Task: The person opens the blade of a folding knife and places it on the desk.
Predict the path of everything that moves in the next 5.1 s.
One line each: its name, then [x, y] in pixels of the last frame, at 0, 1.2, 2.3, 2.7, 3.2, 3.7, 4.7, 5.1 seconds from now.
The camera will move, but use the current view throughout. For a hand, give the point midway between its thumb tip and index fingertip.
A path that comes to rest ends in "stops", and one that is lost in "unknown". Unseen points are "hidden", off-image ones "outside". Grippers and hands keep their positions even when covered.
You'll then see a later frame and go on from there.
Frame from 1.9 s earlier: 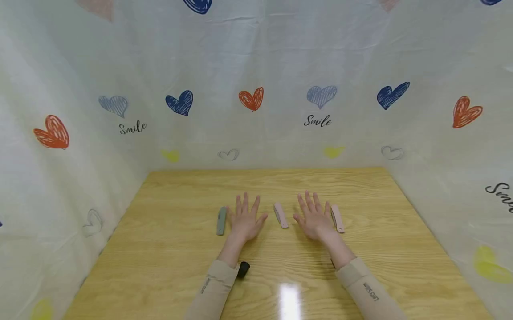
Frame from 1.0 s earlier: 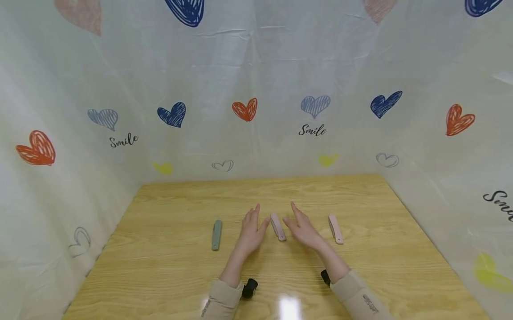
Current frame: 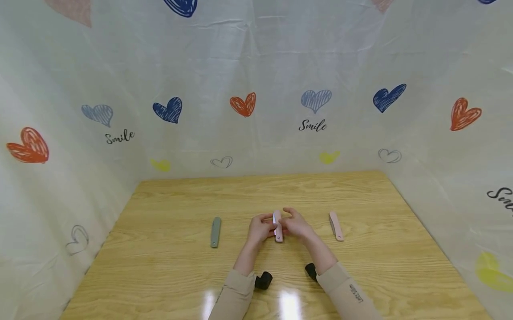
pink folding knife: [278, 227] [279, 224] [279, 227] [277, 225] [278, 219] [275, 217] stops
left hand: [273, 222] [273, 217] [265, 213] [260, 211] [256, 208] [251, 210] [247, 214] [247, 216]
right hand: [279, 216] [277, 212] [283, 209] [287, 207] [292, 205] [291, 206] [293, 211] [293, 214]

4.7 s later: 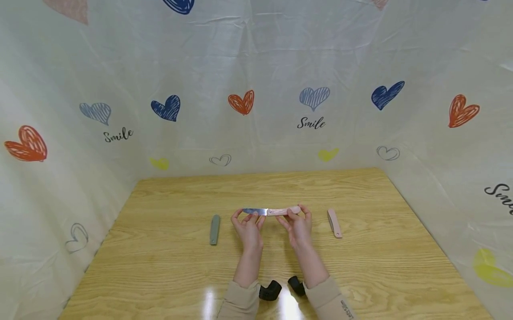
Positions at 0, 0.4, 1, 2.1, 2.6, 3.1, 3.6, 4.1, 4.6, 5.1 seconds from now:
pink folding knife: [271, 212] [271, 213] [271, 213] [273, 201] [272, 209] stops
left hand: [246, 212] [245, 214] [245, 215] [248, 206] [249, 214] [249, 216] [249, 216] [241, 216] [204, 221] [198, 224]
right hand: [291, 209] [292, 211] [293, 212] [294, 204] [291, 208] [291, 212] [292, 211] [278, 210] [241, 223] [225, 221]

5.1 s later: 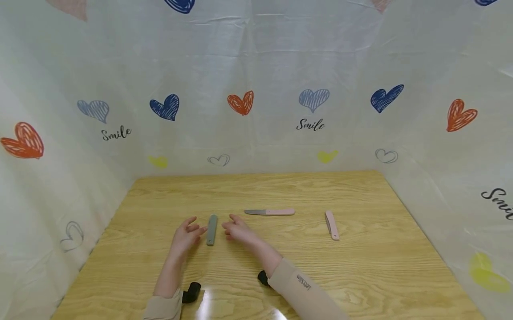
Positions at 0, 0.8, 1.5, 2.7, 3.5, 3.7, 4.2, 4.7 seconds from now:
green folding knife: [212, 230] [213, 232] [224, 227] [272, 230] [274, 231] stops
left hand: [196, 225] [201, 230] [216, 223] [267, 222] [269, 222] [268, 221] [266, 220] [263, 218]
right hand: [222, 222] [218, 226] [222, 220] [268, 217] [270, 218] [271, 217] [273, 215] [276, 212]

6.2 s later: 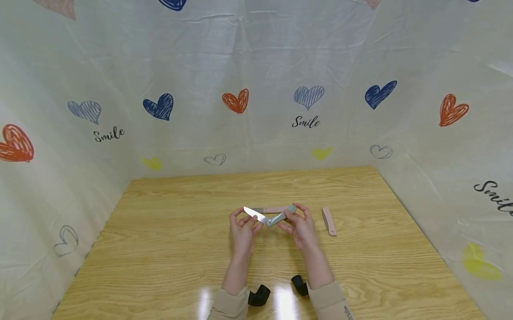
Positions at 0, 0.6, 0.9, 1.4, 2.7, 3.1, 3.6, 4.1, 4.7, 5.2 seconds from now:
left hand: [248, 214] [244, 218] [244, 220] [243, 220] [245, 221] [244, 222] [244, 227] stops
right hand: [289, 209] [291, 211] [292, 212] [291, 213] [293, 213] [294, 215] [294, 220] stops

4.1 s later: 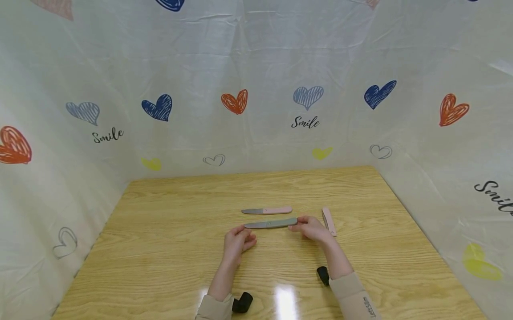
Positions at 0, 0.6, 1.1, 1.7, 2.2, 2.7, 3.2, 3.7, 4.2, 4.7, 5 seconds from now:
pink folding knife: [329, 221] [329, 221] [329, 221] [329, 221] [329, 221] [329, 221] [330, 224] [331, 224] [320, 219] [299, 221] [284, 228]
left hand: [243, 231] [243, 232] [243, 229] [254, 222] [289, 218] [317, 217] [324, 219] [323, 217] [313, 213] [293, 215] [278, 218]
right hand: [291, 226] [291, 226] [291, 224] [299, 221] [329, 214] [338, 216] [334, 219] [332, 222] [320, 214] [297, 214] [281, 219]

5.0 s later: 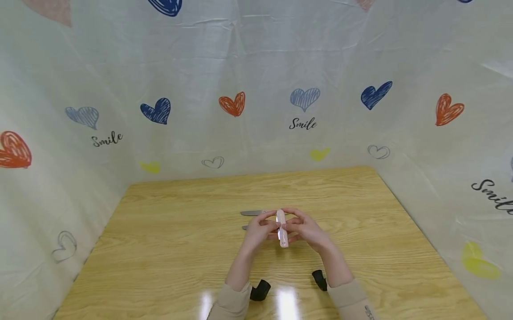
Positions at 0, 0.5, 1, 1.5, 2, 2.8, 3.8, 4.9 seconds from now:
pink folding knife: [282, 228] [269, 238] [269, 239] [270, 239] [271, 240] [271, 241] [271, 230] [269, 223]
left hand: [276, 219] [264, 227] [263, 229] [261, 229] [261, 227] [255, 225] [244, 222] [239, 226]
right hand: [280, 220] [266, 225] [266, 226] [267, 224] [269, 222] [277, 220] [287, 218] [291, 219]

